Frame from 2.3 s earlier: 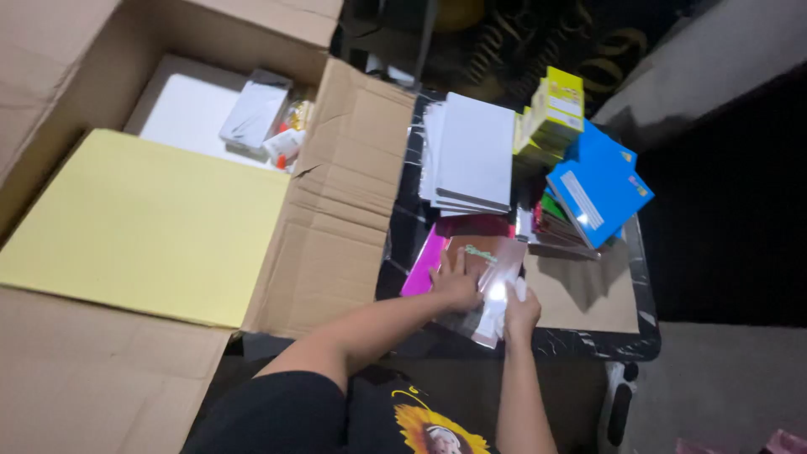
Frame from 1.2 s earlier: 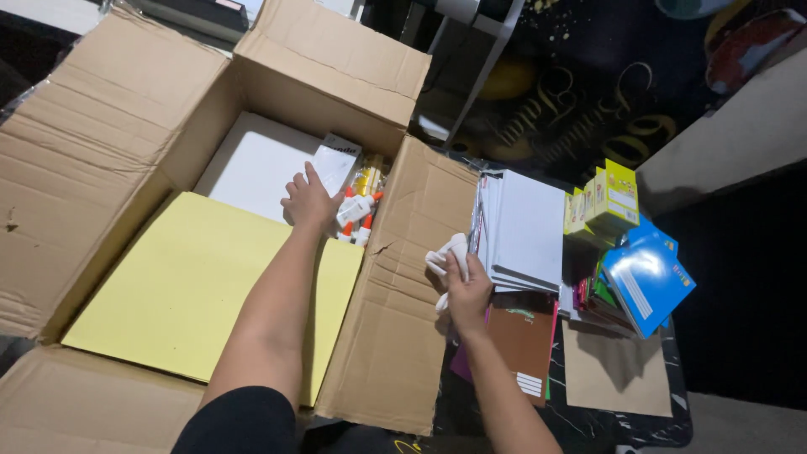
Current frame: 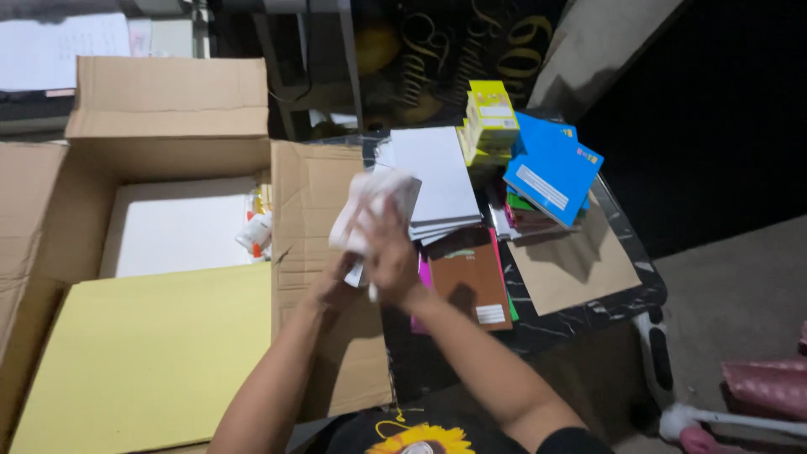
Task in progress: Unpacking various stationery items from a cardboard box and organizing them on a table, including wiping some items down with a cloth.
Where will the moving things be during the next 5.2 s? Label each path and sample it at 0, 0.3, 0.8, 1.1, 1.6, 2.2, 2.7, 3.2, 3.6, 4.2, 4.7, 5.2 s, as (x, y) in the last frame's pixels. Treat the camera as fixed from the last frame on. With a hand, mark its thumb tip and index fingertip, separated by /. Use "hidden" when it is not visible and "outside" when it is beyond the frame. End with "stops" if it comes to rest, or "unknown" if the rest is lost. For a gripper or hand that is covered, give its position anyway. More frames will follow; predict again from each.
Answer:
white cloth: (366, 214) (414, 185) (417, 206) (400, 250) (350, 220) (385, 162) (367, 269) (396, 275) (395, 265) (398, 284) stops
white Panda pen box: (382, 221) (388, 233) (387, 232) (387, 221) (365, 201) (391, 228) (349, 197) (360, 198) (369, 206) (400, 227) (404, 223) (409, 213)
left hand: (351, 246)/(372, 239) (377, 259)/(396, 249) (376, 256)/(388, 222) (388, 265)/(375, 218) (353, 245)/(354, 224) (378, 259)/(375, 227) (337, 223)/(353, 221) (367, 235)/(361, 221) (368, 241)/(357, 229) (376, 260)/(372, 231) (390, 242)/(389, 220) (389, 241)/(399, 211)
right hand: (370, 254)/(350, 225) (417, 187)/(413, 164) (420, 203)/(409, 199) (401, 196)/(399, 193) (358, 242)/(353, 224) (385, 171)/(391, 169) (378, 222)/(368, 221) (390, 226)/(396, 235) (404, 243)/(406, 250) (409, 231)/(409, 209) (409, 232)/(411, 211) (413, 226)/(409, 206)

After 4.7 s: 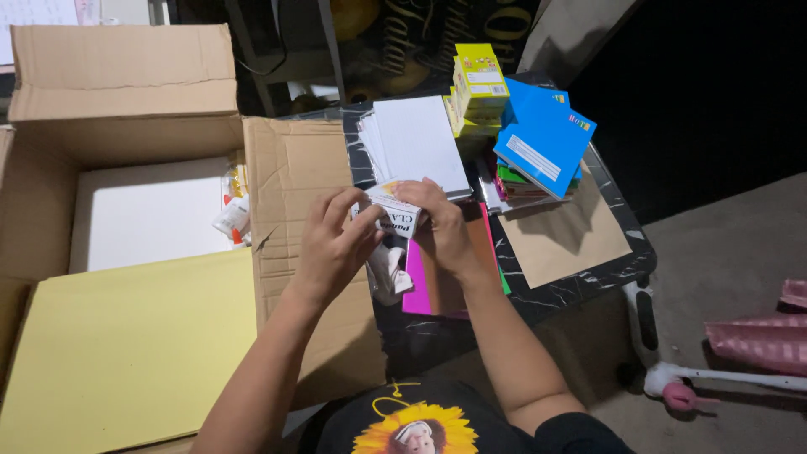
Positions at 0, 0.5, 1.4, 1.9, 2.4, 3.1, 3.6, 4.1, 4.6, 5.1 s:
white Panda pen box: (393, 211) (398, 200) (398, 197) (398, 198) (399, 185) (376, 171) (328, 194) (325, 187) (330, 186) (315, 183)
left hand: (378, 233)/(377, 209) (378, 231)/(387, 199) (382, 238)/(383, 224) (385, 245)/(390, 235) (363, 210)/(352, 195) (363, 222)/(361, 202) (308, 199)/(305, 188) (314, 200)/(294, 188) (332, 206)/(298, 189) (306, 201)/(276, 188)
right hand: (398, 221)/(400, 199) (402, 214)/(398, 193) (405, 212)/(402, 188) (412, 209)/(414, 182) (400, 211)/(402, 190) (415, 182)/(409, 166) (403, 188)/(390, 184) (406, 193)/(390, 188) (407, 200)/(385, 196) (416, 190)/(401, 179)

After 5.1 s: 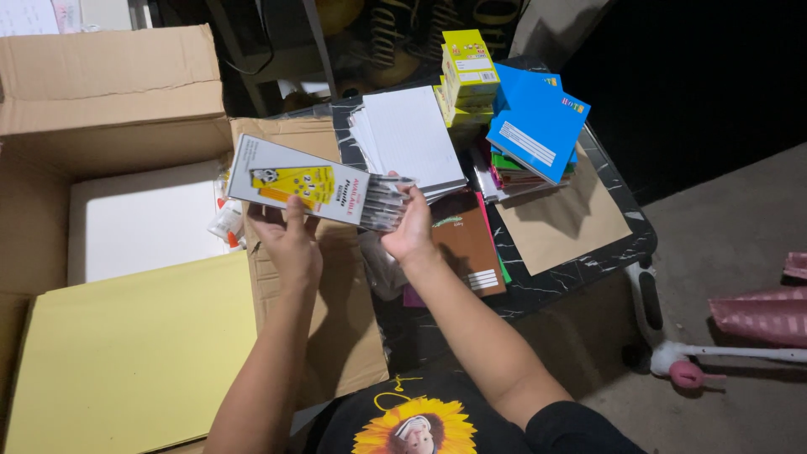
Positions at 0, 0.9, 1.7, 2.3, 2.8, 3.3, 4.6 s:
white Panda pen box: (300, 182) (286, 174) (291, 137) (277, 130) (297, 143) (323, 139) (357, 105)
bunch of black gel pens: (385, 203) (375, 212) (366, 207) (357, 205) (355, 204) (360, 218) (375, 224)
left hand: (292, 201)/(261, 189) (278, 197)/(258, 186) (339, 185)/(329, 169) (332, 178)/(316, 167) (358, 185)/(333, 172) (363, 192)/(367, 190) (384, 197)/(378, 175)
right hand: (404, 184)/(389, 173) (397, 192)/(381, 185) (389, 192)/(367, 185) (378, 193)/(360, 195) (369, 202)/(371, 189) (367, 205)/(377, 207) (405, 180)/(402, 157)

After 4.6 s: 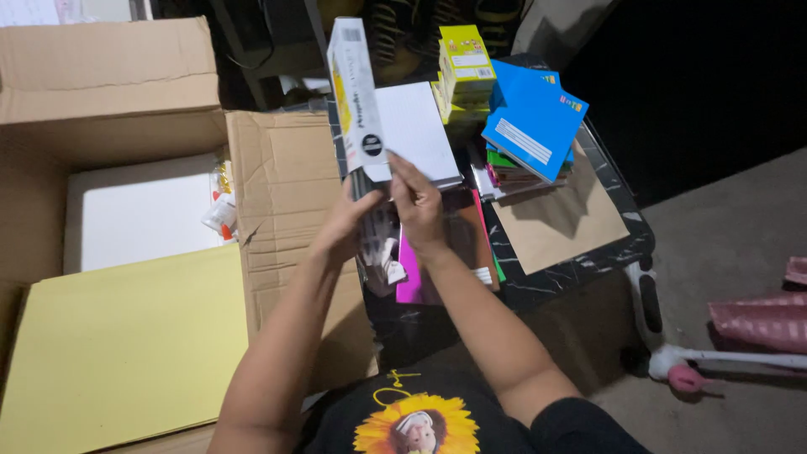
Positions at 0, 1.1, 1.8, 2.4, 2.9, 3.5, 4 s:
white Panda pen box: (356, 101) (413, 80) (449, 73) (414, 125) (416, 141) stops
bunch of black gel pens: (373, 221) (390, 214) (379, 209) (338, 197) (361, 210) (353, 259) (360, 182)
left hand: (382, 193)/(376, 171) (403, 207)/(411, 209) (397, 234)/(394, 224) (358, 207)/(359, 208) (375, 218)/(375, 221) (374, 247)/(373, 245) (311, 178)/(353, 213)
right hand: (403, 176)/(400, 153) (417, 101)/(398, 89) (478, 75)/(443, 65) (448, 133)/(417, 129) (415, 176)/(438, 126) (376, 230)/(355, 216) (371, 234)/(370, 207)

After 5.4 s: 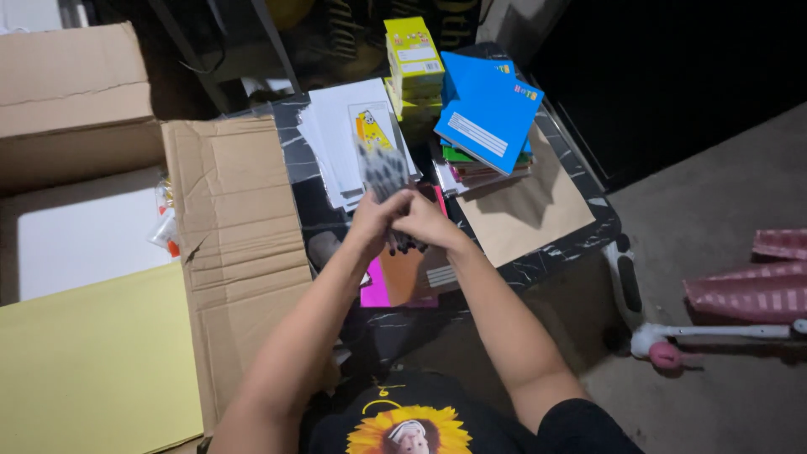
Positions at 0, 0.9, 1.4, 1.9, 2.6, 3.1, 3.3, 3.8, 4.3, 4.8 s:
bunch of black gel pens: (392, 195) (300, 211) (301, 209) (304, 209) (310, 214) (308, 213) (307, 213) (309, 216) (312, 212) (315, 212)
left hand: (407, 196)/(403, 195) (313, 198)/(315, 194) (313, 200)/(318, 200) (318, 202)/(327, 200) (319, 201)/(327, 199) (311, 200)/(316, 202) (308, 199)/(311, 208) (312, 208)/(322, 208) (311, 203)/(316, 201) (312, 202)/(323, 203)
right hand: (391, 220)/(387, 210) (328, 200)/(331, 201) (321, 207)/(325, 201) (330, 201)/(330, 198) (324, 202)/(323, 203) (332, 196)/(332, 202) (332, 195)/(333, 198) (320, 213)/(323, 208) (323, 213)/(325, 213) (327, 207)/(323, 205)

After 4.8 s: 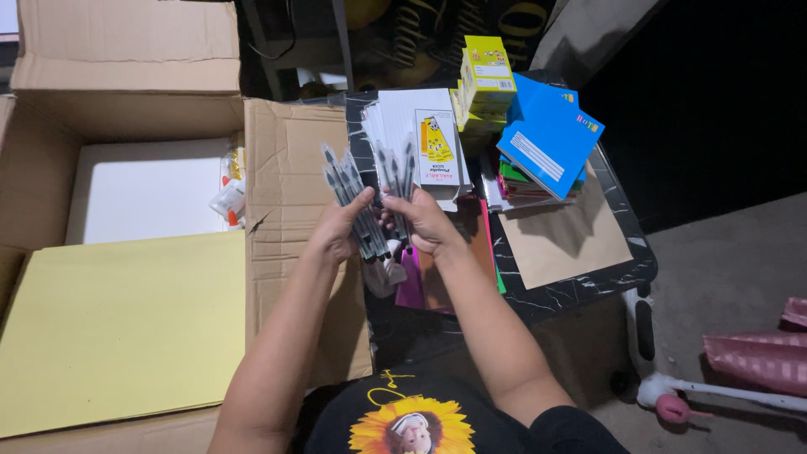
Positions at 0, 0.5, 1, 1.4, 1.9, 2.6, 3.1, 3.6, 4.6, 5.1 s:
right hand: (385, 198)/(380, 197) (373, 211)/(374, 205) (392, 190)/(384, 195) (397, 190)/(389, 184) (380, 188)/(376, 189) (394, 182)/(386, 188) (390, 188)/(388, 183) (371, 204)/(367, 184) (389, 184)/(383, 180) (383, 188)/(376, 180)

